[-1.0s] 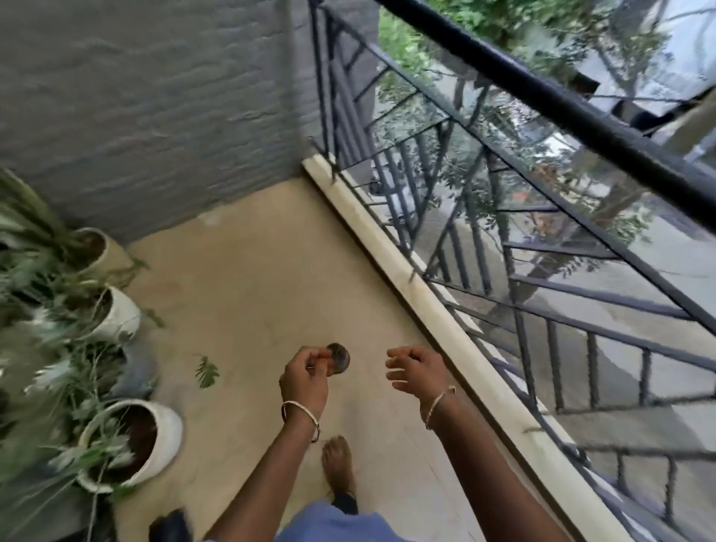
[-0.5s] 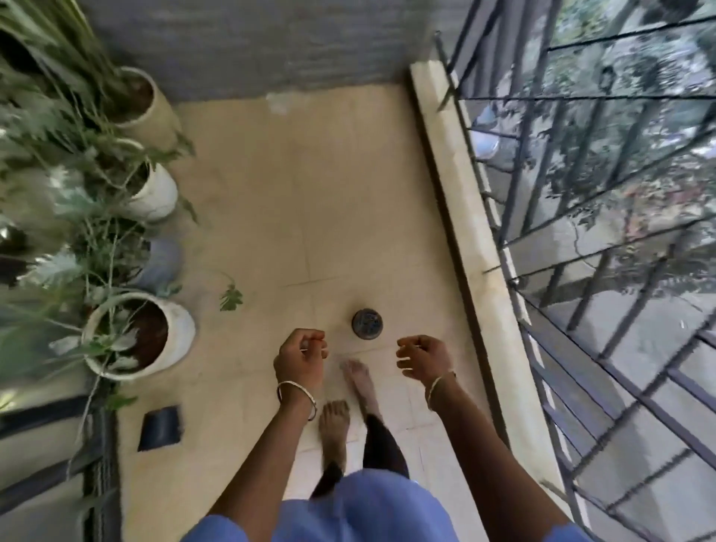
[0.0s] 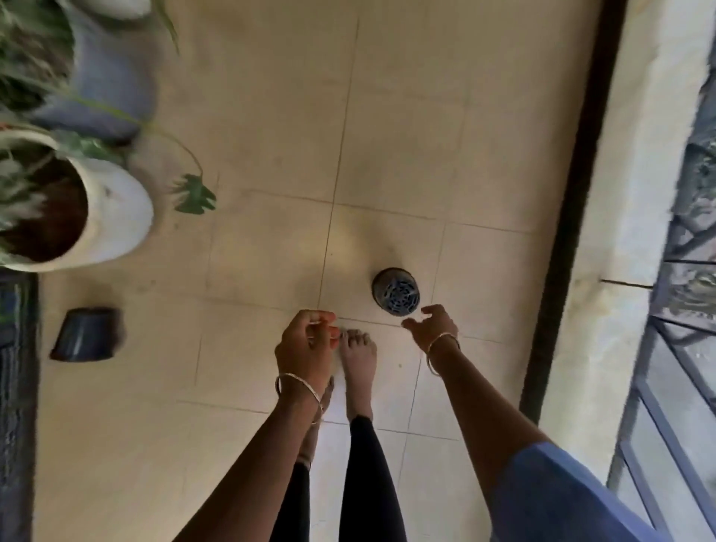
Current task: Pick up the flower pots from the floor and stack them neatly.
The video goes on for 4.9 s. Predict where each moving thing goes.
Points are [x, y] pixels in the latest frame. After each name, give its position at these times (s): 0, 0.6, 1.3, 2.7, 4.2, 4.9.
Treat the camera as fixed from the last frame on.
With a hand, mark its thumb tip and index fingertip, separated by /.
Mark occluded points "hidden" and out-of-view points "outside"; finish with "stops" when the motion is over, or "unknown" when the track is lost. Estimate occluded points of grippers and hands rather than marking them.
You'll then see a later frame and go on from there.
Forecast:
black plastic flower pot: [395, 291] [385, 284] [170, 366] [168, 419] hidden hidden
black plastic flower pot: [86, 334] [86, 334] [86, 334] [105, 348] hidden hidden
left hand: [322, 325]/[333, 321] [307, 336]/[311, 337] [38, 447]/[100, 411] [187, 388]/[196, 384] unknown
right hand: [400, 321]/[418, 313] [373, 306]/[397, 275] [122, 390]/[181, 364] [124, 355]/[86, 330] unknown

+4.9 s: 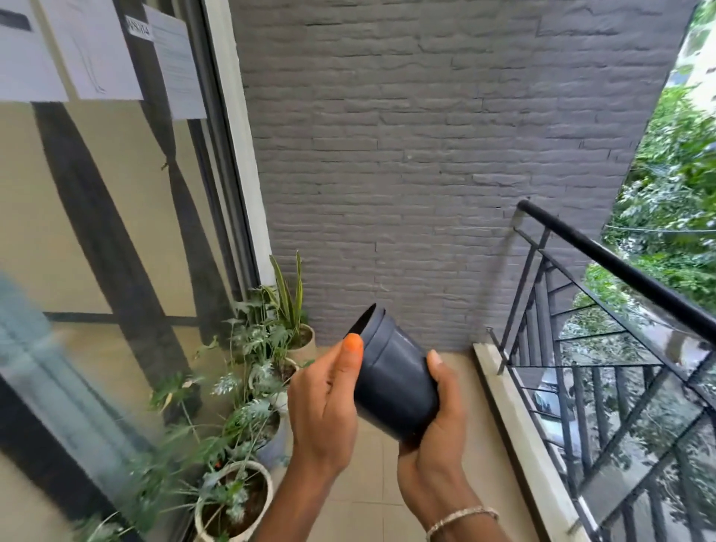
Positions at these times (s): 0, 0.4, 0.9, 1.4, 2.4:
black plastic flower pot: [370, 332] [312, 337] [243, 431] outside outside
black plastic flower pot: [394, 380] [332, 388] [228, 450] outside outside
left hand: [352, 338]/[365, 376] [336, 392]/[304, 349] [253, 504]/[220, 407] [155, 541]/[172, 532] outside
right hand: [425, 356]/[409, 360] [385, 361]/[347, 366] [274, 413]/[263, 433] [224, 519]/[214, 531] outside

